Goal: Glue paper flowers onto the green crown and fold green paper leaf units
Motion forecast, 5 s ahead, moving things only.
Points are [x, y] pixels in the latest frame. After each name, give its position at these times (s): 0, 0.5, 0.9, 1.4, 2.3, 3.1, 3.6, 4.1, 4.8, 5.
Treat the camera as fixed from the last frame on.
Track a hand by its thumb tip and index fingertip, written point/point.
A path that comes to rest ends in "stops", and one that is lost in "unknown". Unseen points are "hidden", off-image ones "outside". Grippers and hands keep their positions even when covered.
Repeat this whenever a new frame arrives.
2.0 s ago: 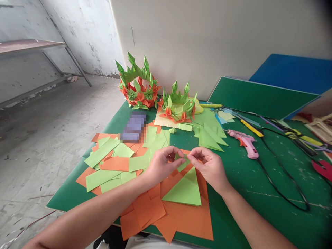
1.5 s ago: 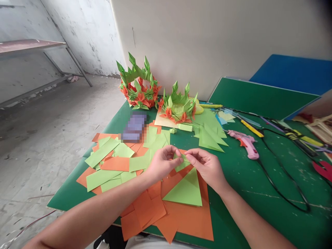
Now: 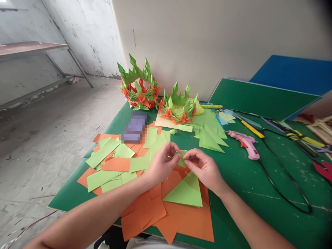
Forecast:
small green folded paper leaf unit: [183, 158] [185, 159] [185, 158] [185, 158] [189, 162] [182, 157] [182, 155] [183, 156] stops
left hand: [182, 154]/[178, 152] [184, 153]/[181, 153] [185, 154]/[185, 152] [187, 156]/[188, 154] [189, 161]/[184, 160] [184, 153]/[182, 156] [184, 152]/[181, 157] [185, 153]/[181, 157] [187, 163]/[181, 161] [184, 159]/[182, 152]
right hand: [185, 160]/[185, 160] [183, 163]/[183, 162] [187, 157]/[187, 160] [187, 157]/[188, 159] [187, 158]/[194, 151] [189, 159]/[186, 159] [188, 160]/[185, 161] [190, 158]/[188, 160] [188, 161]/[188, 155] [188, 160]/[190, 154]

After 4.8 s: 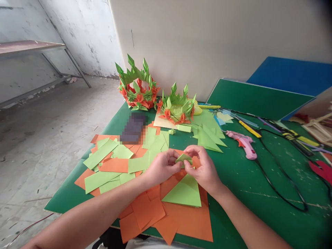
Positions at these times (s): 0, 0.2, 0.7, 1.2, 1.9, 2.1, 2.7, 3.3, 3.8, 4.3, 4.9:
small green folded paper leaf unit: [184, 159] [183, 158] [186, 155] [184, 155] [186, 155] [181, 151] [179, 153] stops
left hand: [186, 163]/[180, 161] [183, 160]/[181, 152] [134, 123]/[135, 118] [186, 161]/[182, 151] [183, 157]/[174, 153] [181, 150]/[180, 151] [182, 152]/[181, 158] [184, 154]/[179, 154] [189, 157]/[180, 156] [187, 156]/[180, 154] [184, 153]/[182, 158]
right hand: [186, 162]/[187, 155] [186, 161]/[188, 154] [190, 156]/[193, 150] [187, 158]/[190, 151] [186, 158]/[188, 160] [182, 164]/[184, 154] [187, 158]/[183, 152] [190, 156]/[187, 155] [191, 156]/[191, 159] [188, 156]/[187, 160] [189, 157]/[186, 155]

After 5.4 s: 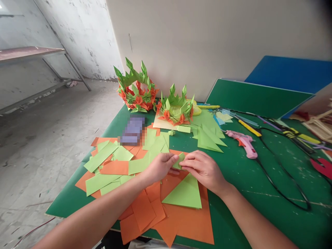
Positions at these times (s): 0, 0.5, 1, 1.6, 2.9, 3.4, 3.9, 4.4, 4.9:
small green folded paper leaf unit: [179, 161] [179, 161] [180, 163] [184, 167] [179, 158] [181, 158] [182, 159] [181, 155] [179, 156]
left hand: [183, 155]/[180, 166] [183, 156]/[181, 167] [185, 168]/[183, 169] [191, 169]/[191, 171] [185, 157]/[181, 163] [186, 158]/[182, 164] [188, 159]/[182, 164] [185, 157]/[182, 158] [183, 157]/[180, 160]
right hand: [185, 167]/[179, 165] [182, 168]/[179, 165] [184, 167]/[183, 168] [182, 163]/[184, 167] [185, 166]/[183, 165] [186, 162]/[185, 164] [188, 159]/[188, 158] [189, 156]/[188, 152] [185, 162]/[184, 159]

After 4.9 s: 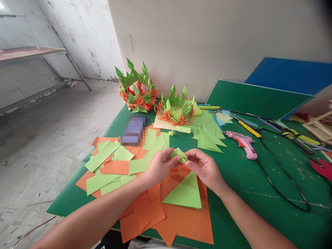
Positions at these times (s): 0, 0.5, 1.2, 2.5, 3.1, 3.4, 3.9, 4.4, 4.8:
small green folded paper leaf unit: [179, 156] [181, 156] [185, 160] [181, 158] [180, 164] [182, 155] [183, 155] [180, 156] [182, 159]
left hand: [184, 157]/[181, 160] [184, 159]/[177, 151] [189, 168]/[183, 161] [184, 160]/[182, 158] [183, 154]/[178, 159] [185, 156]/[175, 152] [180, 152]/[183, 154] [180, 154]/[179, 151] [182, 158]/[182, 156]
right hand: [185, 162]/[185, 158] [185, 164]/[191, 166] [182, 172]/[190, 169] [185, 160]/[186, 157] [183, 162]/[188, 164] [186, 157]/[190, 158] [189, 157]/[189, 159] [181, 165]/[179, 158] [183, 162]/[182, 163]

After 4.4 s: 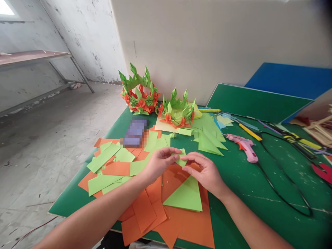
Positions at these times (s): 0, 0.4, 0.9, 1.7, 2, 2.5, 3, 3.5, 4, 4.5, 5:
small green folded paper leaf unit: [182, 158] [183, 161] [181, 161] [183, 162] [182, 161] [182, 161] [182, 160] [182, 162] [183, 161] [185, 164] [184, 159]
left hand: [181, 156]/[181, 154] [183, 160]/[184, 158] [181, 160]/[181, 157] [184, 163]/[188, 160] [183, 164]/[187, 160] [184, 163]/[185, 159] [184, 162]/[185, 158] [182, 165]/[186, 161] [184, 161]/[183, 159] [186, 164]/[187, 160] [185, 163]/[178, 152]
right hand: [183, 167]/[180, 160] [185, 164]/[183, 165] [185, 166]/[182, 164] [185, 163]/[189, 167] [185, 163]/[188, 167] [185, 162]/[191, 165] [186, 161]/[187, 163] [184, 163]/[189, 166] [187, 162]/[195, 159] [186, 162]/[191, 154] [186, 160]/[188, 151]

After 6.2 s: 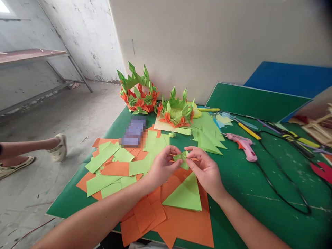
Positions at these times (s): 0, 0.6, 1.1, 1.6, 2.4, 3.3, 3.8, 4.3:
small green folded paper leaf unit: [182, 159] [182, 162] [180, 162] [184, 160] [181, 162] [183, 163] [185, 166] [185, 159]
left hand: [184, 160]/[179, 155] [185, 160]/[182, 156] [185, 162]/[180, 156] [184, 164]/[177, 154] [187, 164]/[177, 166] [188, 162]/[181, 165] [184, 166]/[181, 165] [186, 162]/[179, 162]
right hand: [188, 160]/[188, 160] [188, 163]/[185, 162] [186, 163]/[186, 160] [186, 160]/[192, 156] [188, 161]/[186, 161] [190, 164]/[187, 160] [187, 163]/[186, 167] [188, 160]/[187, 163]

